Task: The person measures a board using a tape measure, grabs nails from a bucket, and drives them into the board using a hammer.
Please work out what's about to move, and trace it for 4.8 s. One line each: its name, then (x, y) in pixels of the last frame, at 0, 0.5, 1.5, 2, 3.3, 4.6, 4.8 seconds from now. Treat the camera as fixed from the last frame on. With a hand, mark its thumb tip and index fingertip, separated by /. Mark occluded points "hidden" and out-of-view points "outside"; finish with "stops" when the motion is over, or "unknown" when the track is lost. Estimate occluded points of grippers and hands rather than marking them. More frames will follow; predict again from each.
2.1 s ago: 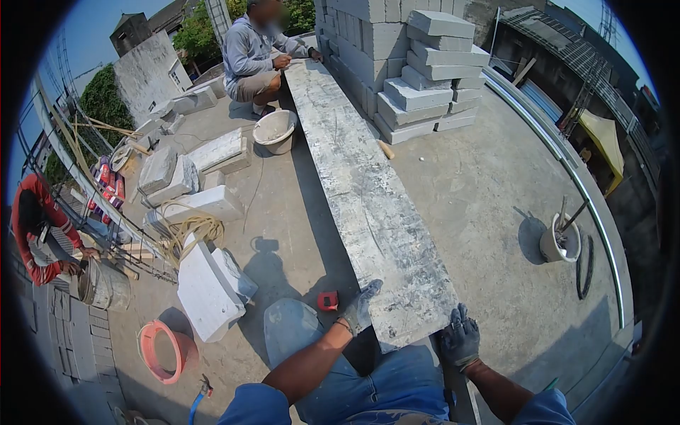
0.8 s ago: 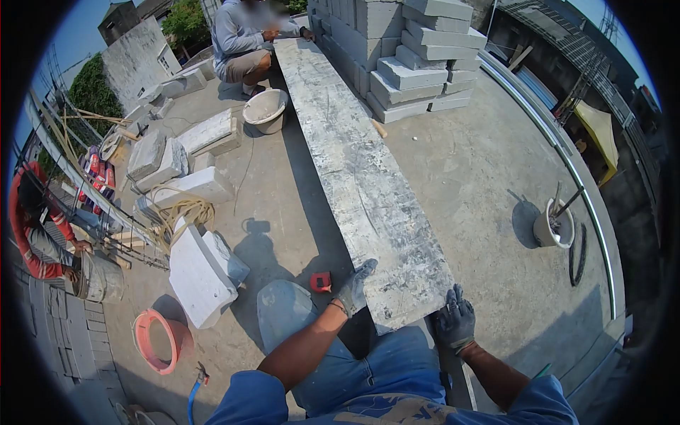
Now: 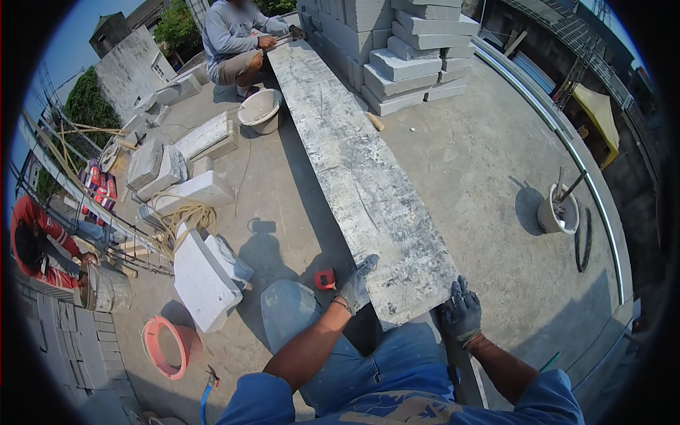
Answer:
long cement-stained board: (357, 172) (357, 171) (355, 174) (377, 200) (359, 178) (358, 168) (357, 169)
right hand: (448, 309)/(452, 292) (449, 308)/(455, 287) (448, 310)/(459, 285) (470, 285)/(472, 268) (439, 261)/(448, 269) stops

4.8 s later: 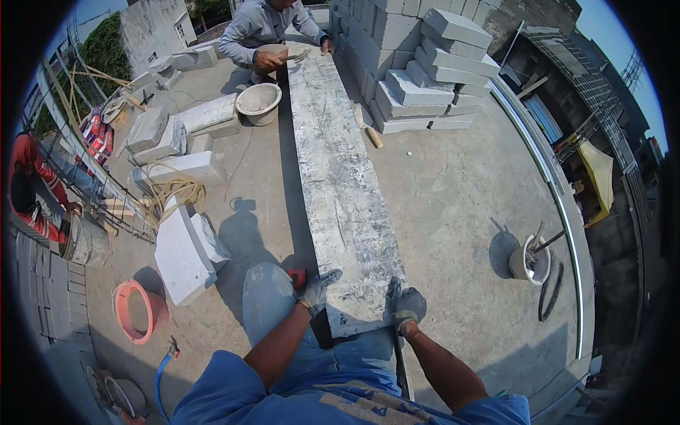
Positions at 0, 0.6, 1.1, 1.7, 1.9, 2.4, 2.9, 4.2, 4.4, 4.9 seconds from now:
left hand: (335, 276)/(338, 269) (317, 260)/(324, 255) (330, 264)/(333, 254) (331, 263)/(337, 255) (331, 264)/(336, 256) (330, 264)/(332, 256) (329, 266)/(332, 259) (327, 266)/(330, 258) stops

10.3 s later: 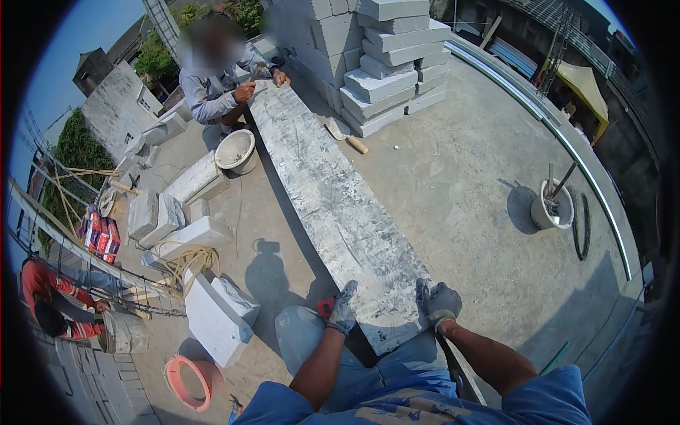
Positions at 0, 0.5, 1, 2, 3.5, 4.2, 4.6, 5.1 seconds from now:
long cement-stained board: (331, 207) (332, 205) (330, 204) (334, 206) (338, 207) (338, 207) (338, 207) (344, 213)

